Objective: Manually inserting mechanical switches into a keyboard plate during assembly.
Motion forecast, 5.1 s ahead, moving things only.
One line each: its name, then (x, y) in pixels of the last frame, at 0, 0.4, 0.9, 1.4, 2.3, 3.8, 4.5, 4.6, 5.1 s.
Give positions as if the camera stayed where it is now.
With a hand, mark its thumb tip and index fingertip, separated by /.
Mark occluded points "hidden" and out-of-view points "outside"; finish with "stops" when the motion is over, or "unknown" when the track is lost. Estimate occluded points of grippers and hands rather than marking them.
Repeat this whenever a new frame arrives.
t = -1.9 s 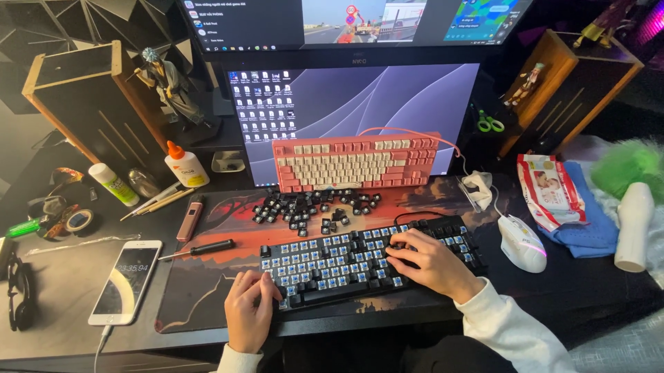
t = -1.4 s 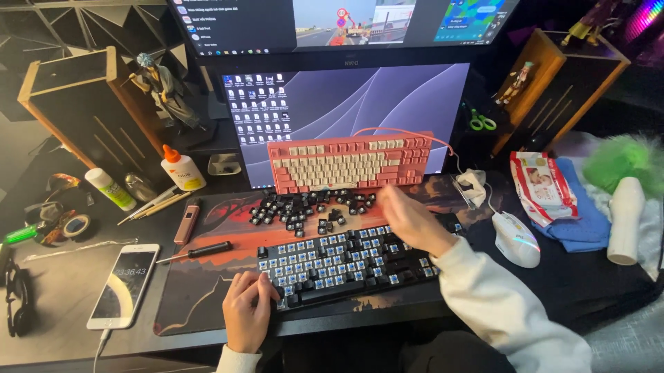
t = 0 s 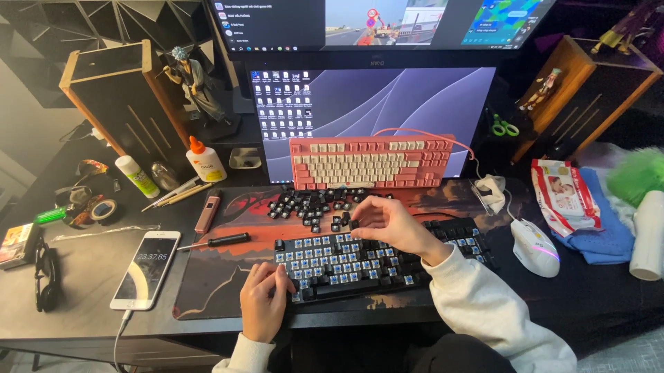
black keycap: (354, 224) (351, 224) (347, 227) (347, 230) (350, 233) stops
right hand: (352, 237)/(353, 221) (349, 234)/(349, 222) (345, 235)/(348, 227) (345, 227)/(346, 220) (348, 239)/(339, 232) (351, 240)/(344, 232) (338, 224)/(328, 218) (336, 225)/(327, 220) (332, 235)/(326, 225)

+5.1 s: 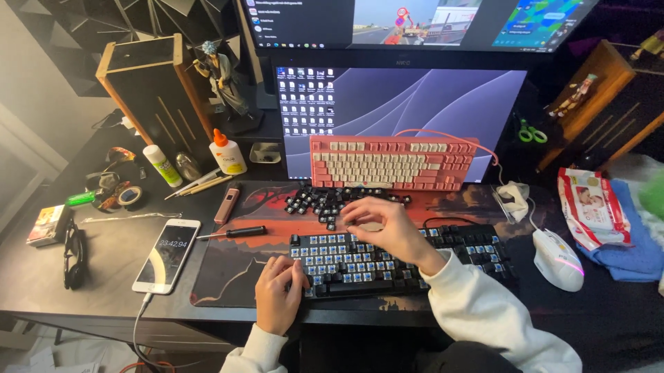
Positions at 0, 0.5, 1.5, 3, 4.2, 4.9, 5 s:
black keycap: (350, 223) (352, 230) (408, 252) (466, 272) (461, 270) stops
right hand: (348, 233)/(343, 223) (348, 239)/(341, 208) (406, 263)/(406, 241) (464, 283)/(458, 260) (462, 276)/(458, 272) (460, 282)/(453, 272) (454, 266)/(446, 258)

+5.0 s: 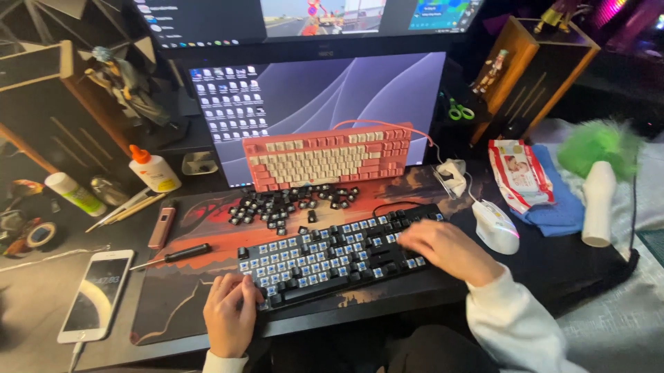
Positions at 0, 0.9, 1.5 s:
black keycap: hidden (320, 215) (324, 230)
right hand: (405, 249)/(398, 242) (323, 219)/(315, 211) (328, 231)/(317, 227)

